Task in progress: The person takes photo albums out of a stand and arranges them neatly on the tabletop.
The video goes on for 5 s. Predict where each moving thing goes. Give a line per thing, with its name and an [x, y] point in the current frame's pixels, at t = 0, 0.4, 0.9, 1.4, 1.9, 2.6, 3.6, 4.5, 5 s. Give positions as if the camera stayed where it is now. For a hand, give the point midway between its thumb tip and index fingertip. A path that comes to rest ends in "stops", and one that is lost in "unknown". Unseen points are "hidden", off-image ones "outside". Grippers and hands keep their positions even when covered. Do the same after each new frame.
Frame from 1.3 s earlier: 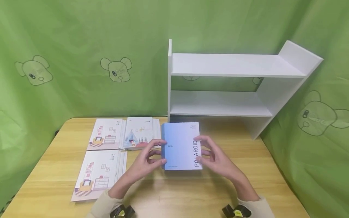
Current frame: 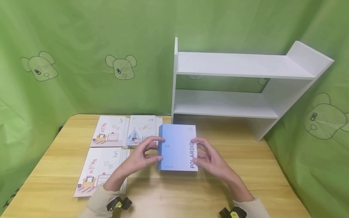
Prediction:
blue Polaroid photo album: [178, 148] [176, 148] [173, 150] [168, 152] [164, 152] [158, 152] [153, 154] [150, 155] [150, 155]
left hand: [172, 149] [170, 148] [166, 150] [161, 152] [157, 153] [152, 153] [146, 155] stops
right hand: [200, 149] [197, 150] [195, 151] [190, 152] [186, 153] [180, 152] [175, 154] [173, 155] [172, 155]

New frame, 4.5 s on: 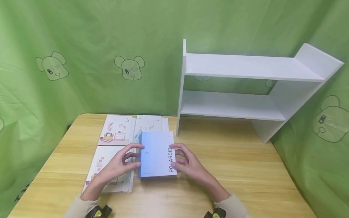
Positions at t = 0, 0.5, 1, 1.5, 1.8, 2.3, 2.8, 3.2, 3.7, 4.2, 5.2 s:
blue Polaroid photo album: [156, 154] [156, 154] [156, 155] [156, 156] [155, 157] [155, 159] [154, 160] [154, 161] stops
left hand: [151, 154] [151, 155] [150, 156] [151, 156] [151, 158] [151, 158] [150, 159] stops
right hand: [179, 154] [178, 155] [178, 156] [177, 156] [177, 157] [176, 159] [175, 160] [174, 161] stops

